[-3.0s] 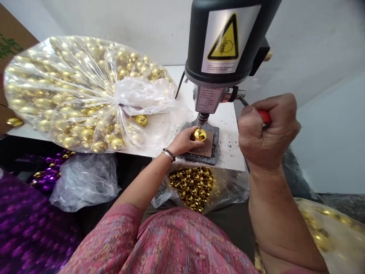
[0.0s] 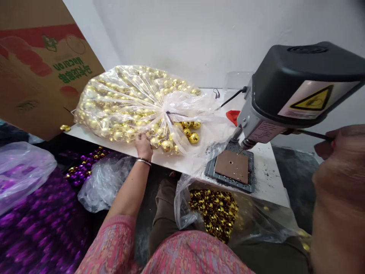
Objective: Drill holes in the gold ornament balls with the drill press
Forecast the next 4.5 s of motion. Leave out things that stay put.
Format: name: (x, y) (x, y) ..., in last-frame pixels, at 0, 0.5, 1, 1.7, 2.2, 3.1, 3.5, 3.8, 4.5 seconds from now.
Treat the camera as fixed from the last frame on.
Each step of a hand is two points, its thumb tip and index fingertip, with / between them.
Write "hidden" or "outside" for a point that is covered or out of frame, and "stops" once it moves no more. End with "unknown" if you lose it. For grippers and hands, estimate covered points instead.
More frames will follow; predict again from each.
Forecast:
drill press lever with red grip: hidden hidden (347, 144) (349, 143) (364, 143) outside (354, 147) (337, 157) (309, 171)
gold ornament ball: hidden hidden (192, 137) (209, 152) (225, 156) (232, 156) stops
left hand: (142, 128)/(142, 134) (126, 123)/(131, 127) (191, 142)/(194, 135) (208, 147)/(211, 144) (228, 162)/(222, 150) (235, 164)/(233, 149) (235, 165)/(235, 151) (236, 165)/(236, 153) (238, 166)/(236, 158)

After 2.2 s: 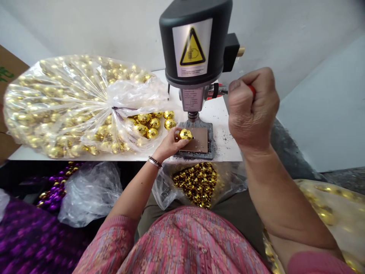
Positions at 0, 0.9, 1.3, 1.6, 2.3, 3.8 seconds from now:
drill press lever with red grip: (249, 91) (252, 49) (246, 97) (242, 110) (231, 128) (251, 80)
gold ornament ball: (185, 135) (193, 133) (194, 133) (195, 134) (195, 134) hidden
gold ornament ball: (170, 124) (170, 124) (170, 124) (170, 124) (170, 124) (183, 136)
left hand: (188, 140)/(183, 131) (196, 140)/(194, 127) (197, 141)/(196, 128) (198, 141)/(197, 129) (199, 141)/(197, 134) (184, 141)/(181, 127)
right hand: (233, 80)/(238, 94) (235, 25)/(246, 47) (230, 96)/(235, 103) (223, 105)/(230, 113) (221, 120)/(223, 124) (242, 55)/(244, 76)

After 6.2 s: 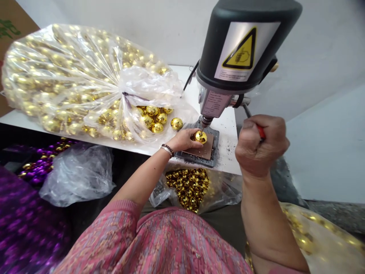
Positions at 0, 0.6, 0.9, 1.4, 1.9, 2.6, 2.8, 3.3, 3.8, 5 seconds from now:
drill press lever with red grip: (259, 132) (251, 140) (282, 101) (280, 103) (278, 104) (284, 99) (284, 86) (286, 59) (295, 76) (270, 123)
gold ornament ball: (176, 123) (176, 123) (176, 123) (177, 124) (177, 126) (187, 136) (189, 135) (195, 135) (199, 138) (200, 137)
left hand: (202, 146)/(202, 136) (202, 146)/(202, 136) (201, 153)/(202, 139) (174, 121)/(174, 114) (178, 126)/(176, 120) (188, 133)/(186, 131) (193, 134)/(184, 129) (199, 140)/(193, 131) (201, 145)/(201, 135) (203, 145)/(202, 137)
right hand: (248, 125)/(240, 124) (244, 128)/(239, 131) (280, 81)/(272, 99) (274, 87)/(271, 100) (272, 91)/(266, 103) (281, 78)/(274, 96) unknown

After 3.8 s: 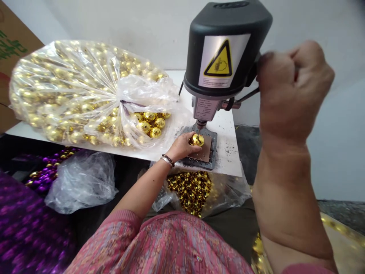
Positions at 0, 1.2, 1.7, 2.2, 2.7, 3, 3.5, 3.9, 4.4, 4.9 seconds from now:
drill press lever with red grip: (279, 79) (261, 125) (269, 101) (271, 105) (271, 106) (271, 104) (273, 106) (257, 126) (249, 136) (274, 100)
gold ornament ball: hidden hidden hidden (157, 125) (181, 140) (191, 138) (198, 141) (198, 140) (199, 141) (198, 146)
left hand: (200, 148)/(199, 138) (201, 148)/(200, 140) (164, 131)/(166, 123) (159, 134)/(154, 121) (185, 138)/(184, 131) (195, 141)/(193, 130) (199, 148)/(200, 134) (199, 148)/(199, 134) (199, 149)/(200, 137) (197, 158)/(201, 141)
right hand: (267, 54)/(277, 78) (253, 116)/(247, 120) (267, 84)/(257, 99) (258, 91)/(257, 102) (260, 93)/(263, 106) (259, 93)/(260, 106) (262, 95)/(256, 104) (246, 117)/(243, 122) (242, 128)/(237, 130) (279, 77)/(261, 102)

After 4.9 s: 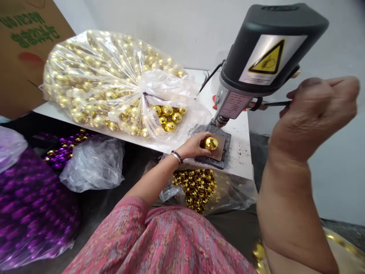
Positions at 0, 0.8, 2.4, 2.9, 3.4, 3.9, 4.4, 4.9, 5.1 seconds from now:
drill press lever with red grip: (309, 102) (301, 107) hidden hidden (294, 116) (295, 115) (318, 76) (314, 64) (315, 60)
gold ornament ball: hidden (185, 126) (145, 162) hidden hidden hidden hidden hidden hidden
gold ornament ball: hidden hidden hidden hidden hidden (182, 117) (194, 130) (204, 134) (205, 134)
left hand: (209, 155)/(214, 139) (189, 133)/(185, 121) (147, 159)/(145, 155) unknown
right hand: (321, 79)/(293, 103) (303, 85)/(290, 102) unknown

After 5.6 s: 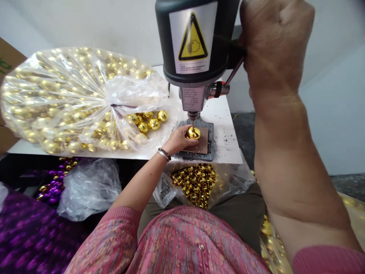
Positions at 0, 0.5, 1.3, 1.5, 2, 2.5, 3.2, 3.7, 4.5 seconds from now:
drill press lever with red grip: (257, 37) (250, 103) (229, 128) (239, 116) (254, 87) (251, 89) (253, 87) stops
gold ornament ball: hidden hidden hidden hidden hidden (162, 123) (183, 134) (187, 132) (189, 132)
left hand: (198, 142)/(196, 129) (198, 142)/(197, 131) (198, 143)/(197, 133) (198, 142)/(197, 133) (168, 126)/(167, 119) (165, 127)/(161, 116) (186, 136)/(185, 126) (191, 140)/(188, 129) (190, 140)/(191, 130)
right hand: outside/(266, 20) (232, 98)/(228, 108) (222, 119)/(221, 128) (230, 99)/(229, 114) (244, 58)/(248, 92) (245, 59)/(242, 92) (246, 52)/(244, 88) (245, 54)/(246, 89) (228, 60)/(249, 86)

